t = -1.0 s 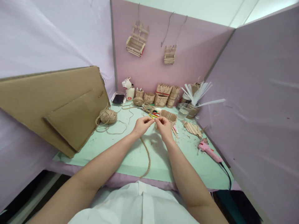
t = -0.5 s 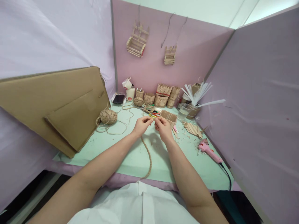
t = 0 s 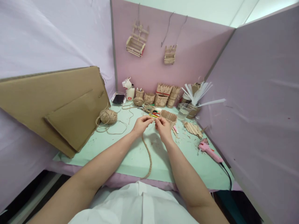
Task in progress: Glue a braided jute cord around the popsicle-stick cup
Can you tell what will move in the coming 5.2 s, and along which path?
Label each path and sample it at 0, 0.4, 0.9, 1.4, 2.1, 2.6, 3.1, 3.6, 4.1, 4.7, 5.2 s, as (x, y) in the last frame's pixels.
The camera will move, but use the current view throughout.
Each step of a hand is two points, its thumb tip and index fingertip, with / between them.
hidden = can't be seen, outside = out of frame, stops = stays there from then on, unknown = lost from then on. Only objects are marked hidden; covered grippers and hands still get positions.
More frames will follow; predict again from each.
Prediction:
left hand: (154, 119)/(154, 120) (154, 120)/(154, 120) (153, 120)/(151, 122) (154, 121)/(154, 122) (154, 122)/(153, 123) (154, 123)/(157, 119) (158, 127)/(157, 128) (152, 119)/(153, 119) (152, 120)/(154, 120) stops

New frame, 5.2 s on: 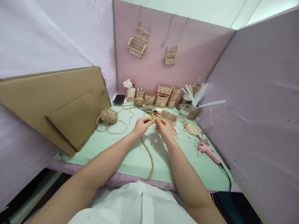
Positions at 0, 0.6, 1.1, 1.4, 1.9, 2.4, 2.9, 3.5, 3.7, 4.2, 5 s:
left hand: (154, 121)/(154, 123) (154, 121)/(153, 122) (155, 121)/(154, 122) (155, 121)/(155, 121) (154, 121)/(154, 121) (153, 120)/(153, 120) (152, 123)/(154, 126) (151, 124)/(152, 128) (153, 123)/(153, 127) (155, 122)/(156, 124) (152, 121)/(153, 125)

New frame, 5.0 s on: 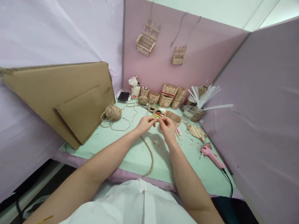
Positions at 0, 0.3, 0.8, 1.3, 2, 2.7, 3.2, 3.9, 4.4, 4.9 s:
left hand: (157, 120)/(157, 125) (156, 120)/(159, 121) (159, 124)/(161, 125) (164, 129)/(164, 132) (155, 118)/(157, 121) (157, 122)/(160, 123) (159, 124)/(158, 128) (160, 122)/(159, 125) (159, 121)/(158, 123) (157, 120)/(157, 121)

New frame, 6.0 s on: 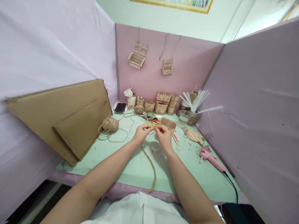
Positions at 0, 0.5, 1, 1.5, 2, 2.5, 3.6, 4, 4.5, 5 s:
left hand: (154, 128)/(154, 128) (153, 127)/(152, 129) (156, 128)/(154, 133) (155, 132)/(155, 135) (154, 130)/(154, 133) (156, 129)/(157, 132) (161, 137)/(159, 141) (161, 137)/(159, 140) (161, 136)/(159, 140) (153, 125)/(153, 129)
right hand: (156, 127)/(155, 128) (153, 129)/(152, 130) (156, 126)/(156, 128) (166, 123)/(165, 126) (163, 122)/(162, 126) (158, 123)/(154, 129) (161, 123)/(159, 128) (160, 123)/(158, 128) (160, 123)/(158, 130) (157, 127)/(156, 126)

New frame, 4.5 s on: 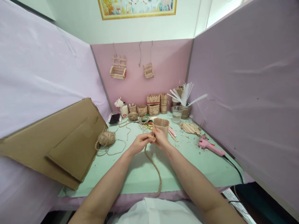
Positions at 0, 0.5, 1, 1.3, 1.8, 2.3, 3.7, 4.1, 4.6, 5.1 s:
left hand: (153, 139)/(153, 143) (145, 130)/(146, 133) (147, 132)/(148, 135) (149, 134)/(150, 138) (149, 132)/(150, 136) (148, 132)/(149, 135) (149, 132)/(148, 133) (149, 132)/(148, 131) (147, 132)/(146, 132) (147, 131)/(146, 133)
right hand: (152, 126)/(152, 133) (149, 130)/(149, 129) (149, 130)/(148, 132) (152, 129)/(151, 132) (149, 129)/(150, 133) (149, 130)/(149, 132) (149, 130)/(147, 132) (149, 131)/(148, 131) (148, 131)/(147, 133) (147, 132)/(147, 133)

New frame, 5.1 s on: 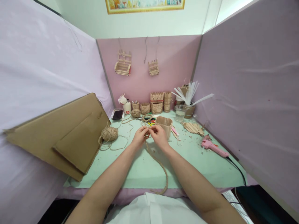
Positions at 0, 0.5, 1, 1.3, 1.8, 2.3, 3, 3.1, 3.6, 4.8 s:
left hand: (150, 128)/(148, 130) (152, 131)/(150, 134) (151, 131)/(149, 134) (151, 130)/(150, 132) (149, 130)/(148, 132) (149, 129)/(149, 132) (148, 127)/(148, 128) (149, 128)/(150, 129) (153, 132)/(152, 135) (150, 128)/(150, 130)
right hand: (150, 129)/(149, 131) (152, 128)/(152, 130) (159, 124)/(160, 127) (155, 124)/(155, 125) (154, 125)/(155, 131) (151, 127)/(150, 131) (149, 129)/(148, 129) (150, 128)/(148, 129) (152, 126)/(152, 129) (152, 129)/(148, 128)

